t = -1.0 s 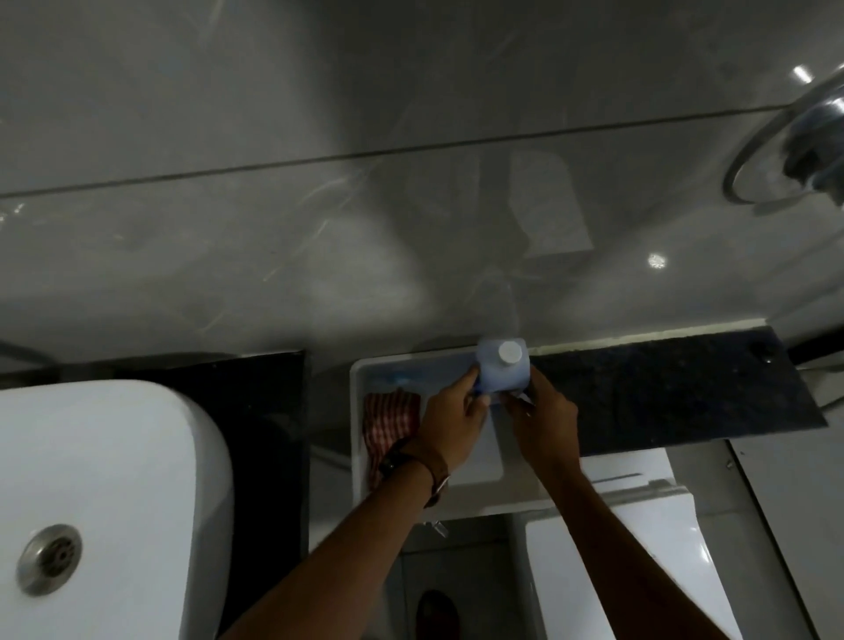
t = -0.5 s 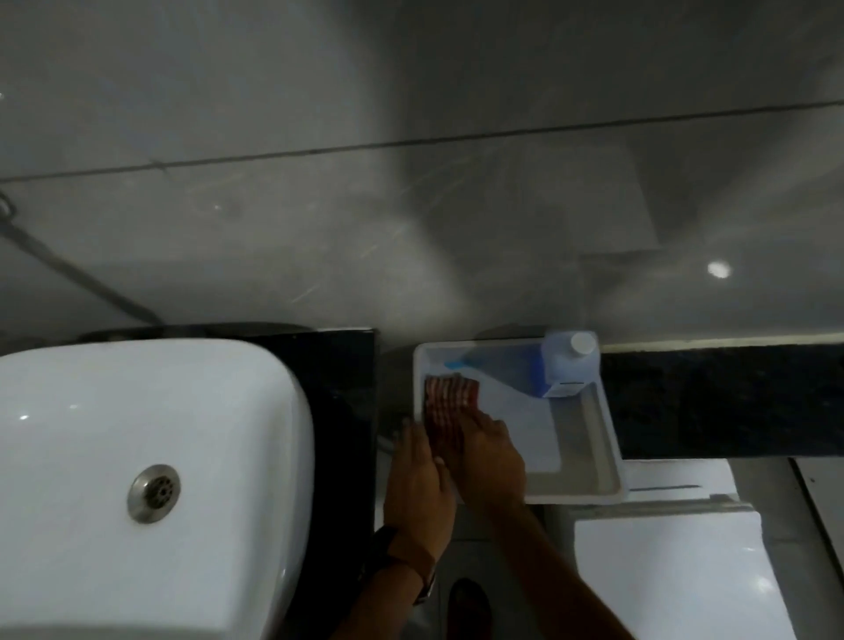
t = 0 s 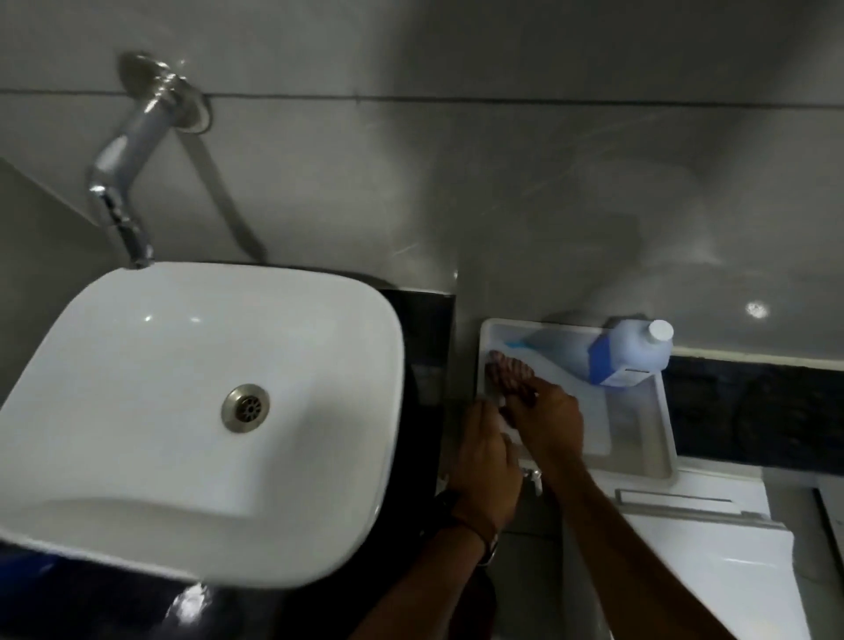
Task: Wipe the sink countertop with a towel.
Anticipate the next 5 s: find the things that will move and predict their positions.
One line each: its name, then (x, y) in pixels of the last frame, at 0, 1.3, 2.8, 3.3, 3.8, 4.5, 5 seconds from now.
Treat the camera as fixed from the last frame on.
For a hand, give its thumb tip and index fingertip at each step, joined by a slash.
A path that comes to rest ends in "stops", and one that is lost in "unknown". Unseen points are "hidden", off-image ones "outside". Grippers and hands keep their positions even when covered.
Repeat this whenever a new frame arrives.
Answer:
red checkered towel: (512, 381) (179, 581) (132, 581) (366, 576) (118, 546) (399, 549) (177, 608)
left hand: (503, 439)/(484, 399) outside/(66, 581) (74, 637)/(76, 580) outside/(74, 581) (75, 634)/(78, 578) outside/(71, 582) (73, 637)/(77, 580)
right hand: (507, 396)/(516, 393) (153, 625)/(172, 556) (118, 635)/(129, 559) (342, 591)/(374, 542) (93, 612)/(107, 526) (379, 550)/(405, 500) outside/(172, 582)

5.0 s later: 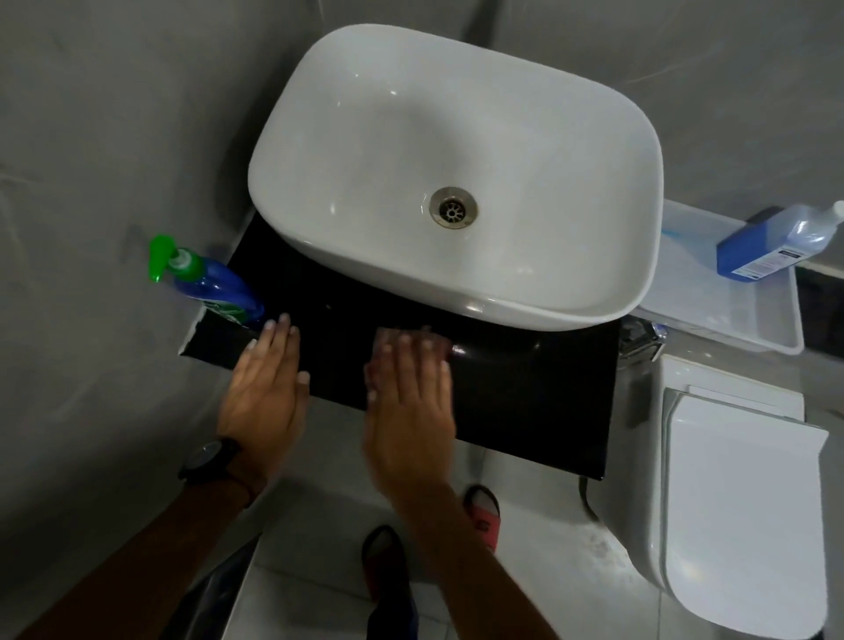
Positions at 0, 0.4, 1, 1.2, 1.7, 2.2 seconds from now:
red checkered towel: (407, 359) (331, 311) (532, 372) (598, 356) (698, 281) (661, 256)
left hand: (299, 372)/(290, 331) (294, 373)/(288, 331) (425, 388)/(398, 353) (542, 399)/(524, 355) (691, 284)/(658, 252) (647, 252)/(626, 214)
right hand: (380, 392)/(396, 340) (303, 356)/(315, 292) (515, 414)/(519, 364) (598, 401)/(579, 363) (672, 334)/(690, 285) (637, 281)/(657, 238)

